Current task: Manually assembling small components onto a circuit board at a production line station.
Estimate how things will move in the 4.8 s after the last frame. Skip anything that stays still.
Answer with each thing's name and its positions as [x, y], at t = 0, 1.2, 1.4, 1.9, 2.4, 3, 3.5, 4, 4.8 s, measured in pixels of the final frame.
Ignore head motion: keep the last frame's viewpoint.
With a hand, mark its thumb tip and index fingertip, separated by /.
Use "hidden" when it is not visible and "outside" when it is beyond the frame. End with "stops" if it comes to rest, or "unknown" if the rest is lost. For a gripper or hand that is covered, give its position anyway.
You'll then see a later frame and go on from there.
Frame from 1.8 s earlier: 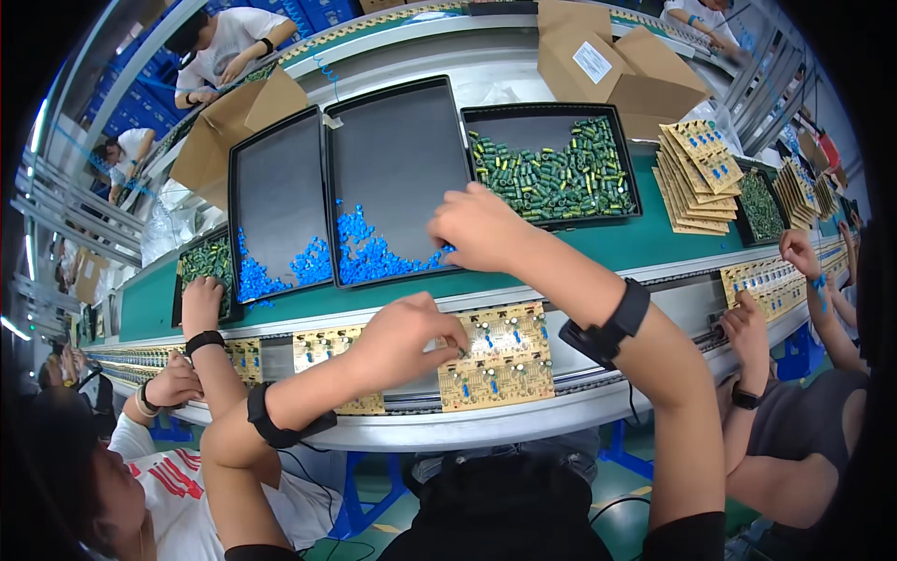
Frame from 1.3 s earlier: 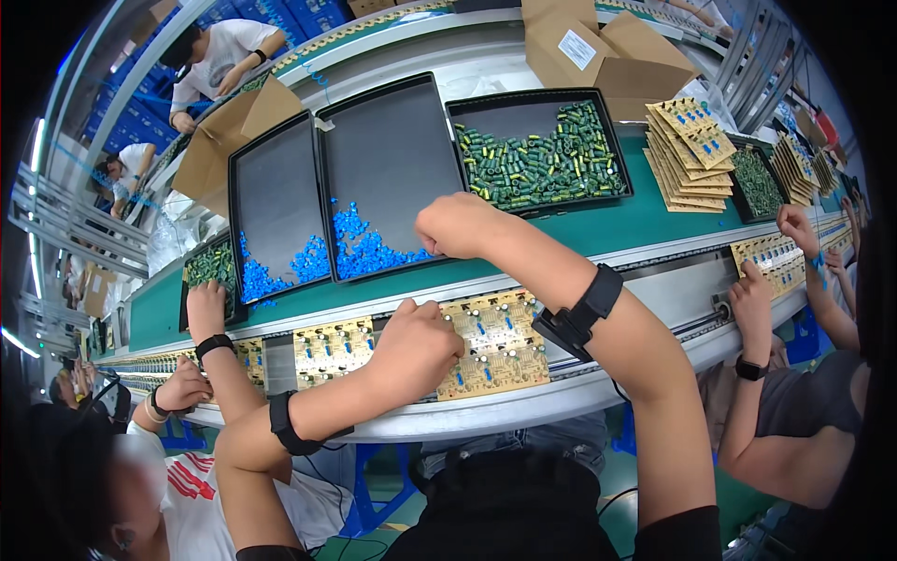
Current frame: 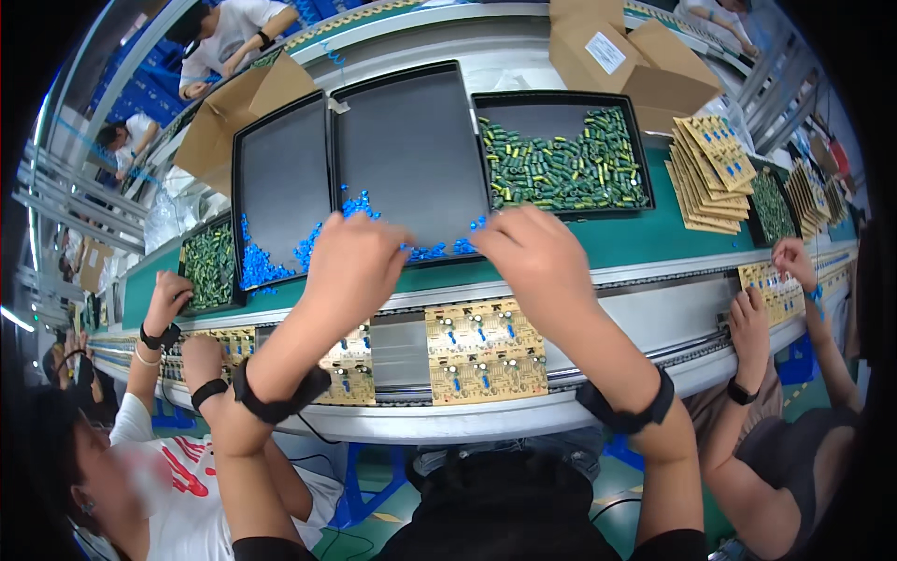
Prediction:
left hand: [403, 262]/[412, 252] [408, 239]/[413, 234] [408, 235]/[413, 229] [424, 248]/[422, 243] [427, 321]/[438, 312] [460, 402]/[476, 391] [459, 409]/[484, 394] [449, 396]/[469, 388] [442, 394]/[465, 384]
right hand: [488, 259]/[483, 250] [526, 385]/[532, 386] [524, 387]/[530, 387] [514, 382]/[521, 383] [497, 381]/[505, 377] [584, 243]/[590, 224] [559, 249]/[564, 221] [541, 252]/[536, 223] [523, 251]/[526, 247]

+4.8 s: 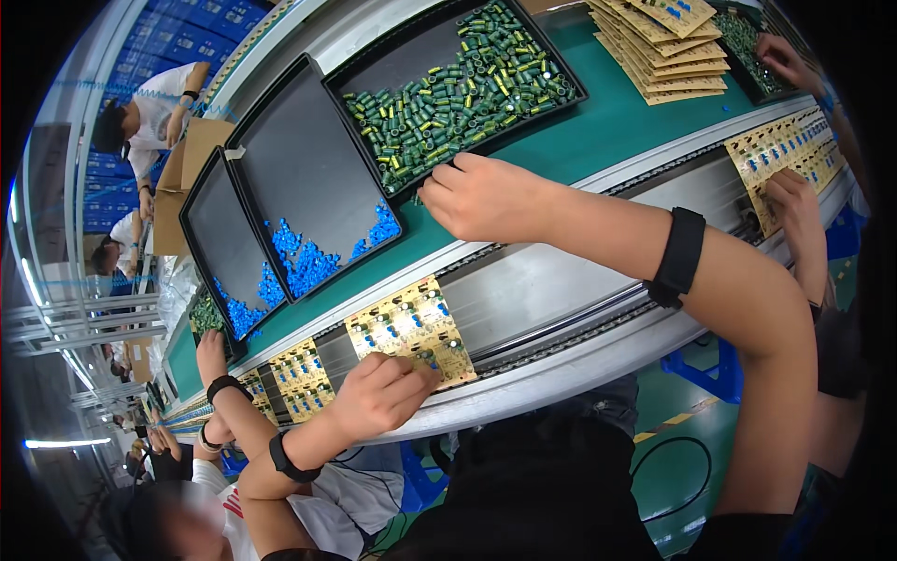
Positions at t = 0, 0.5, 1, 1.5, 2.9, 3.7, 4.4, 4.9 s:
small bunch of green capacitors: [421, 198] [418, 198] hidden hidden [511, 275] [508, 277] [500, 280] hidden
left hand: [415, 388]/[431, 374] [413, 388]/[430, 375] [478, 383]/[476, 360] [480, 368]/[491, 339] [501, 247]/[534, 236] [499, 252]/[521, 241] [499, 249]/[525, 249] [498, 253]/[517, 242]
right hand: [457, 209]/[459, 202] [457, 209]/[446, 195] [460, 216]/[438, 197] [466, 245]/[428, 206] [503, 231]/[479, 172] [514, 310]/[469, 260] [447, 243]/[424, 207] [496, 288]/[487, 274]

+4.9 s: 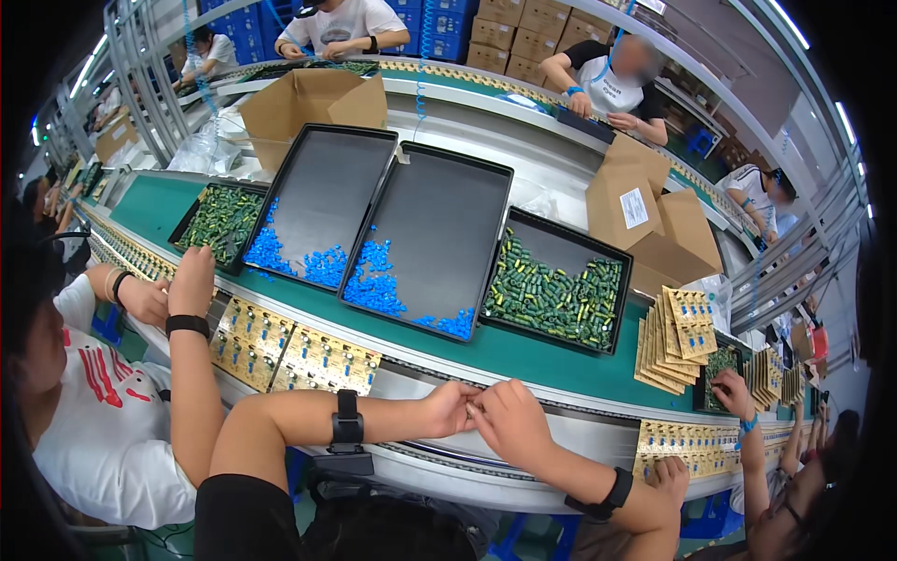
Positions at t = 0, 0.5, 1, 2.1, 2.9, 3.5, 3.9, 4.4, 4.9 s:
left hand: [477, 390]/[492, 393] [493, 387]/[468, 404] [572, 379]/[565, 378] [448, 336]/[453, 335] [493, 374]/[495, 368] [509, 409]/[522, 404] [476, 376]/[484, 360] [468, 394]/[479, 375] [469, 394]/[481, 373]
right hand: [478, 412]/[482, 400] [502, 363]/[507, 336] [576, 350]/[550, 322] [726, 349]/[716, 345] [744, 295]/[747, 279] [490, 406]/[490, 383] [481, 402]/[478, 378] [485, 394]/[472, 383] [484, 393]/[481, 385]

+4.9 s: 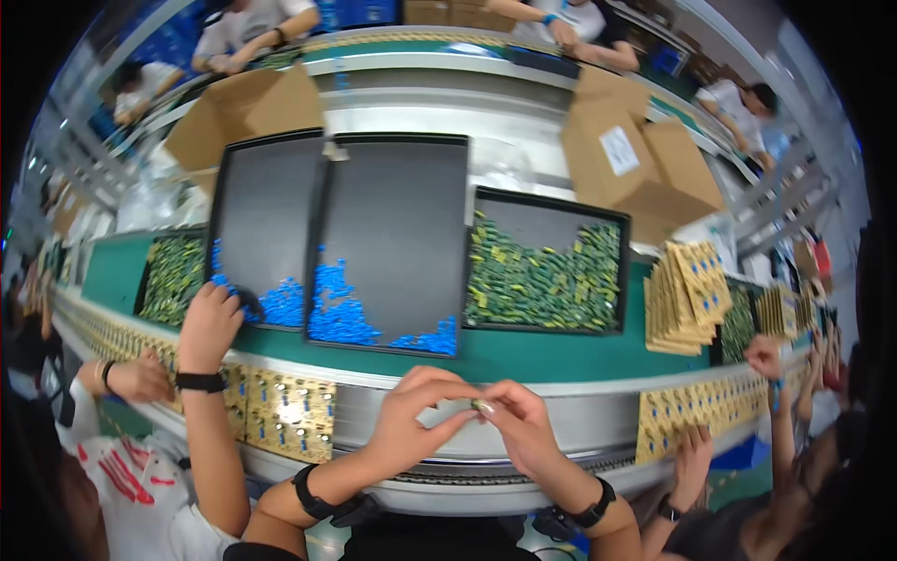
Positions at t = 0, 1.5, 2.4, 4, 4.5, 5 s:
small bunch of green capacitors: [479, 407] [505, 378] [508, 378] [444, 437] [382, 434] [375, 420]
left hand: [468, 415]/[476, 393] outside outside [451, 446]/[461, 438] [385, 437]/[395, 430] [367, 414]/[374, 411]
right hand: [484, 410]/[479, 400] [513, 378]/[504, 377] [511, 382]/[508, 376] unknown

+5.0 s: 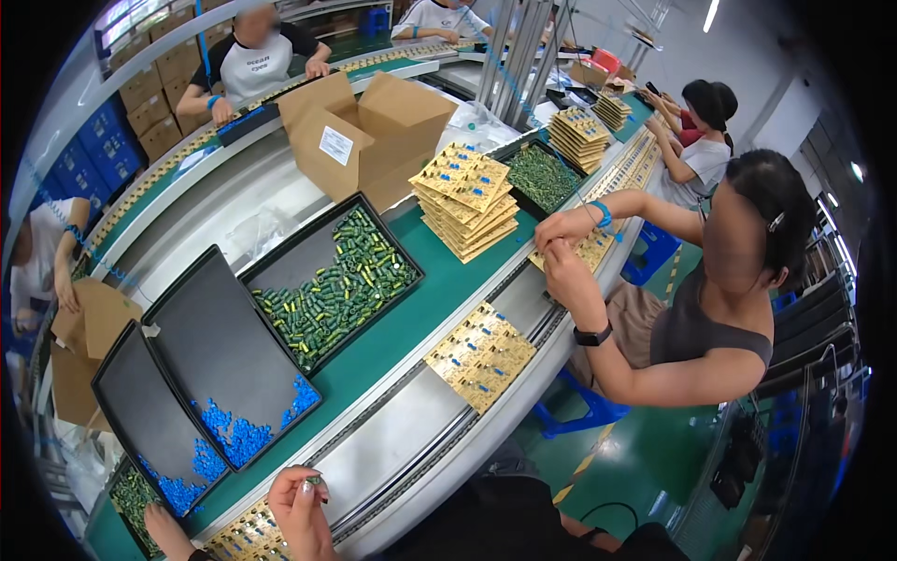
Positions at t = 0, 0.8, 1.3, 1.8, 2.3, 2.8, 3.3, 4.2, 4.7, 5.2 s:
small bunch of green capacitors: [315, 482] [316, 477] [311, 491] [321, 498] [326, 503] [330, 509] [335, 493] [336, 454] stops
left hand: [305, 483]/[310, 477] [303, 474]/[310, 471] [304, 492]/[313, 484] [315, 499]/[322, 492] [319, 504]/[327, 495] [322, 511]/[330, 501] [332, 493]/[340, 484] [331, 462]/[340, 446] stops
right hand: [543, 512]/[544, 512] [566, 485]/[547, 497] [571, 444]/[550, 452] [561, 436]/[538, 448] [562, 441]/[544, 453] [560, 443]/[546, 454] [546, 400]/[539, 411] [542, 197]/[533, 201] [604, 228]/[595, 227] [549, 240]/[541, 241]

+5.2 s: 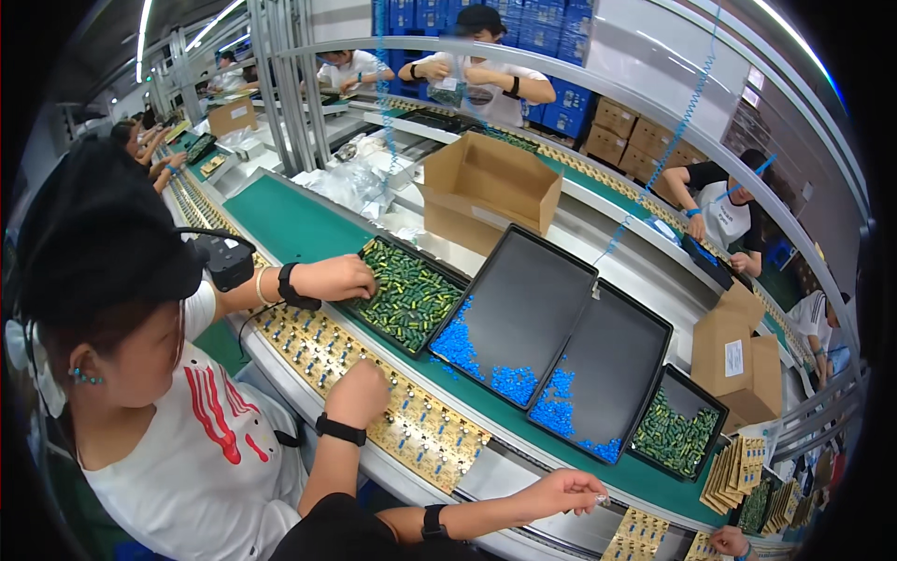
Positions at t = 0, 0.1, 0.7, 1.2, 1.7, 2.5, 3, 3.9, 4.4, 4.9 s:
small bunch of green capacitors: [603, 499] [606, 501] [594, 506] [581, 507] [587, 502] [593, 550] [633, 546] [636, 522] stops
left hand: [599, 500]/[605, 502] [602, 501]/[608, 502] [589, 505]/[598, 507] [578, 506]/[587, 505] [582, 501]/[592, 495] [593, 548]/[600, 546] [633, 458]/[636, 454] [650, 444]/[659, 437] [628, 464]/[642, 456] [630, 475]/[635, 465]
right hand: [709, 542]/[707, 537] [705, 541]/[703, 537] outside outside outside [599, 556]/[611, 551] [630, 551]/[637, 544] [638, 529]/[644, 522] [634, 526]/[639, 519] [633, 527]/[636, 519]

